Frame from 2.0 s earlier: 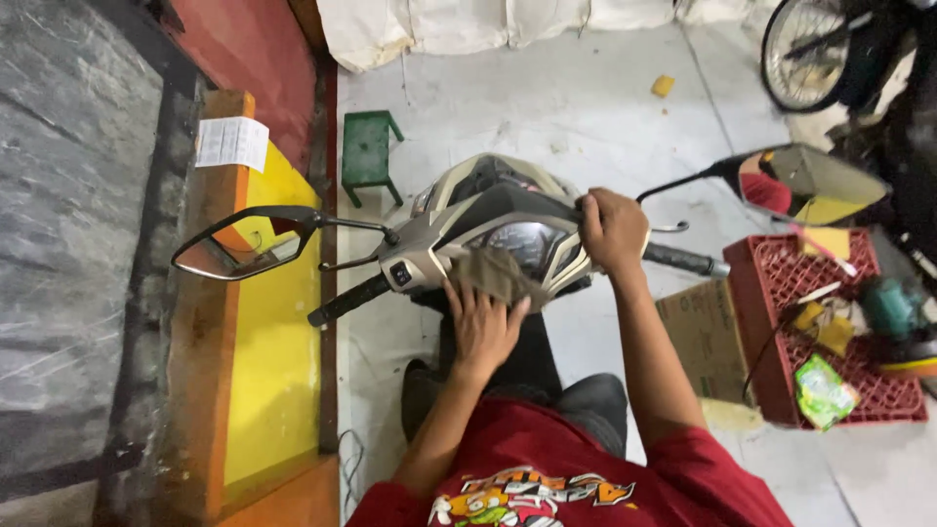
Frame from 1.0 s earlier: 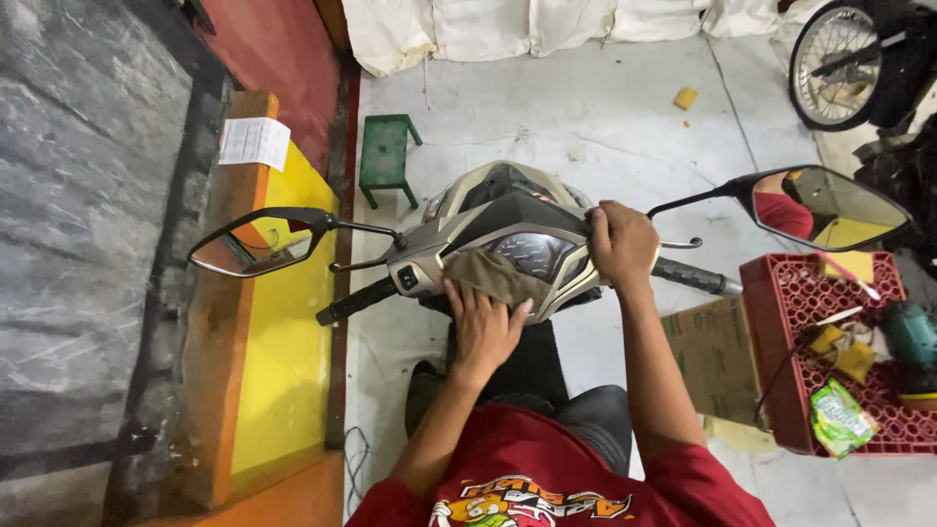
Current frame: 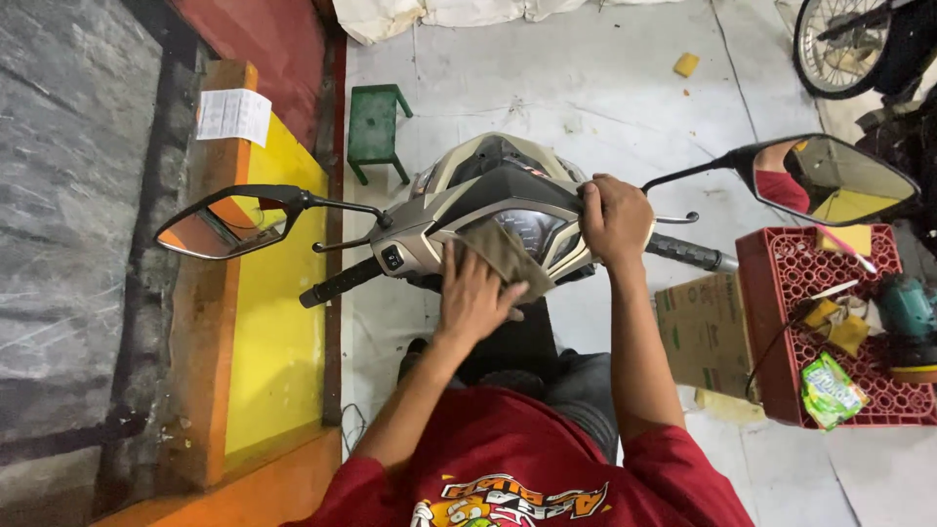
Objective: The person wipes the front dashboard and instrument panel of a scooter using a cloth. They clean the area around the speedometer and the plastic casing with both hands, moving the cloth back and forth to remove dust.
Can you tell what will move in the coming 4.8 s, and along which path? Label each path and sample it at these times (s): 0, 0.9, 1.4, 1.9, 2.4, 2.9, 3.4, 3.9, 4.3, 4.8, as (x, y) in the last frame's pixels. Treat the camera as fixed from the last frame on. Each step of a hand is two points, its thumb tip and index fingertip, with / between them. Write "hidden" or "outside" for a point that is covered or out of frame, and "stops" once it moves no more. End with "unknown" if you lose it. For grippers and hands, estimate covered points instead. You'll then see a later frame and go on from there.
olive-brown cloth: (504, 255) (509, 284) (505, 264) (497, 248) (506, 250) (504, 259) (504, 271) stops
left hand: (526, 291)/(504, 256) (539, 312)/(514, 276) (527, 293)/(505, 255) (526, 275)/(500, 242) (536, 285)/(514, 261) (530, 284)/(512, 258) (527, 292)/(503, 258) (522, 289)/(501, 257) (522, 294)/(499, 259) (525, 297)/(506, 261)

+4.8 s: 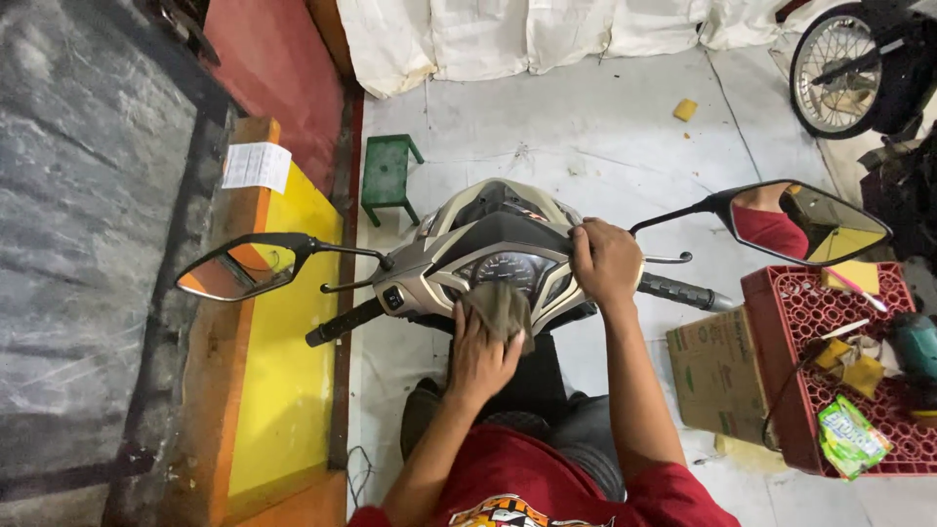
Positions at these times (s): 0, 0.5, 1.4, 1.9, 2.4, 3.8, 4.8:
olive-brown cloth: (498, 309) (491, 303) (514, 297) (514, 326) (526, 324) (518, 303) (514, 317)
left hand: (522, 331)/(503, 296) (514, 325)/(495, 292) (533, 330)/(520, 300) (536, 362)/(523, 328) (546, 363)/(534, 326) (539, 340)/(527, 311) (531, 353)/(527, 325)
right hand: (580, 228)/(576, 231) (576, 231)/(578, 232) (576, 226)/(572, 230) (581, 227)/(577, 232) (580, 228)/(577, 228) (565, 256)/(563, 239) (567, 257)/(566, 237)

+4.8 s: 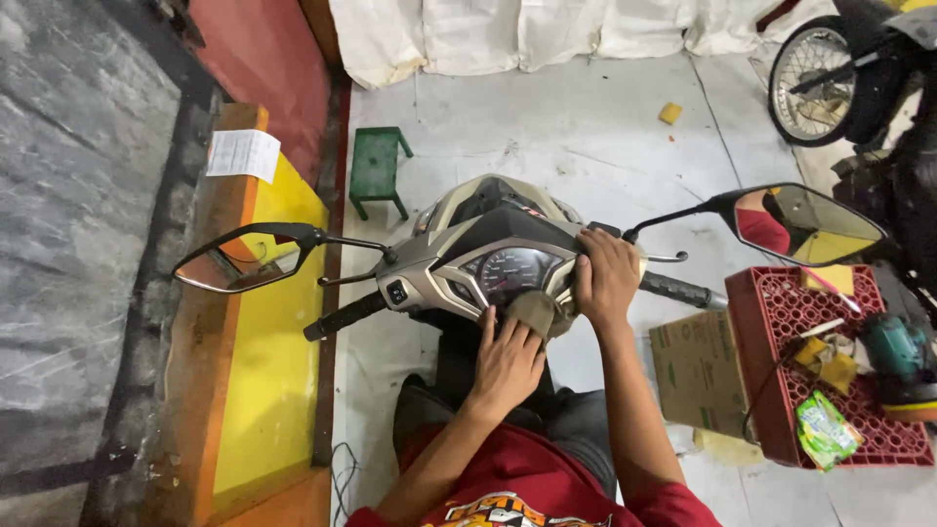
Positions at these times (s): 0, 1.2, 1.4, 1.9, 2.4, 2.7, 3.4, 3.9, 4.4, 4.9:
olive-brown cloth: (530, 315) (536, 303) (549, 283) (552, 262) (529, 273) (528, 285) (531, 273) (523, 276) (518, 290) (511, 285)
left hand: (548, 350)/(543, 322) (547, 334)/(537, 308) (554, 325)/(538, 294) (525, 282)/(531, 263) (466, 219)/(459, 216) (461, 217)/(454, 212) (464, 224)/(457, 222) (476, 227)/(465, 220) (488, 242)/(467, 215) (490, 240)/(464, 220)
right hand: (585, 254)/(583, 234) (601, 260)/(571, 239) (604, 266)/(576, 244) (526, 313)/(534, 279) (492, 302)/(512, 265) (497, 320)/(509, 284) (481, 319)/(509, 277) (477, 318)/(504, 275) stops

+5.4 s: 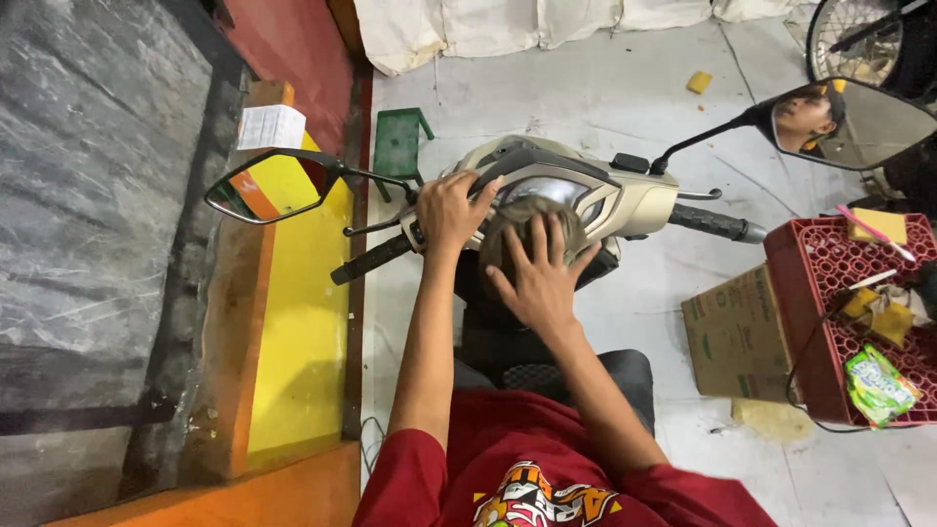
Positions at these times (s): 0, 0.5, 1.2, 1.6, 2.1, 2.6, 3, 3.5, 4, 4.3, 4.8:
olive-brown cloth: (531, 234) (536, 242) (547, 211) (548, 210) (541, 212) (535, 217) (543, 218) (531, 222) (528, 242) (544, 221) (539, 220)
left hand: (502, 181)/(477, 179) (497, 183)/(476, 180) (487, 183)/(476, 182) (481, 183)/(474, 183) stops
right hand: (494, 265)/(517, 223) (506, 264)/(525, 227) (506, 240)/(530, 202) (509, 240)/(535, 202) (506, 243)/(528, 207) (501, 248)/(524, 212) (499, 254)/(524, 219) (494, 260)/(519, 223) (498, 268)/(519, 234) (501, 255)/(524, 222) (499, 249)/(523, 215)

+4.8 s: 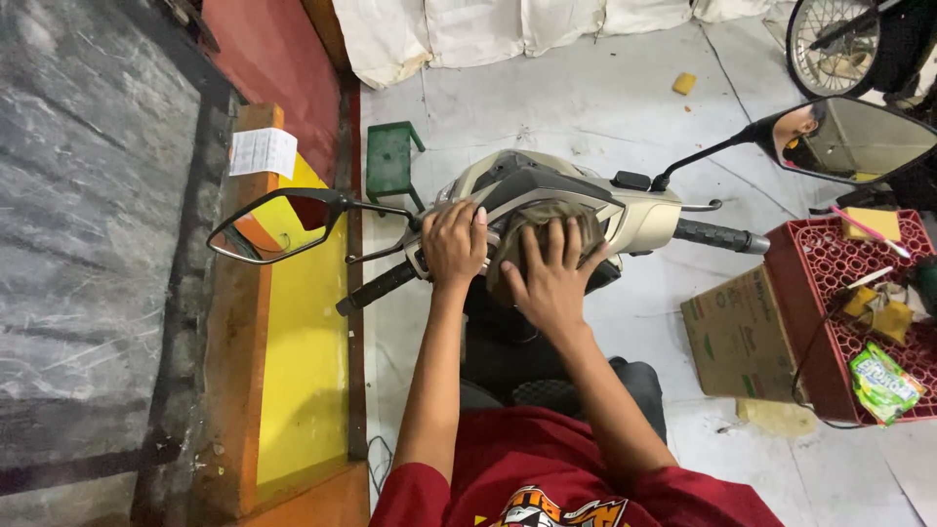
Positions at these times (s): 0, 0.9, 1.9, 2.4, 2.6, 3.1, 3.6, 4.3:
right hand: (505, 271)/(528, 234) (502, 275)/(520, 237) (502, 285)/(521, 247) (507, 289)/(524, 252) (516, 278)/(537, 241) (508, 274)/(530, 237) (507, 276)/(532, 233) (515, 287)/(534, 248)

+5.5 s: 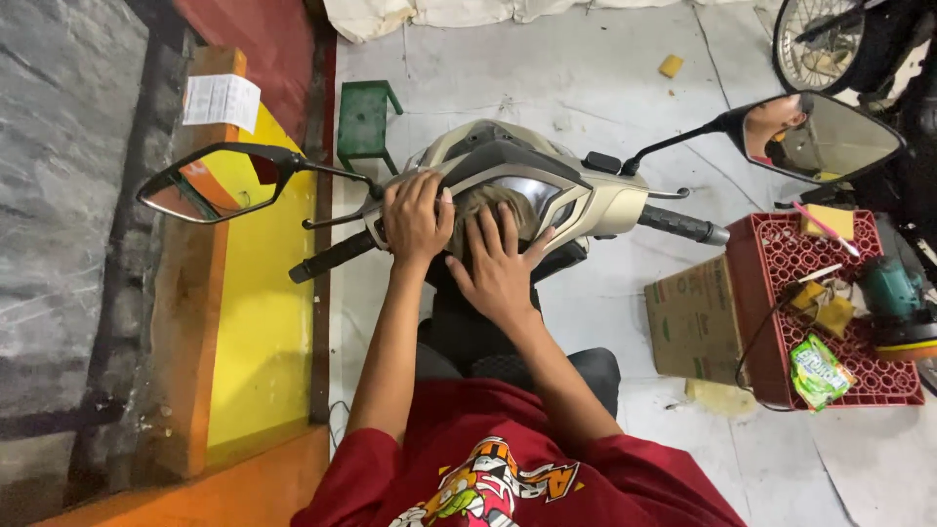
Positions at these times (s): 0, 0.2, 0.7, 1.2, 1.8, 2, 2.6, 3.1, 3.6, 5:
olive-brown cloth: (492, 220) (498, 245) (498, 242) (509, 247) (513, 236) (499, 213) (503, 238) (509, 239) (504, 238) (517, 255)
right hand: (454, 264)/(475, 223) (463, 279)/(485, 235) (464, 277)/(485, 232) (472, 282)/(491, 240) (472, 274)/(488, 234) (461, 260)/(477, 220) (466, 272)/(482, 232) (471, 270)/(488, 234) (459, 269)/(481, 228) (491, 282)/(507, 247)

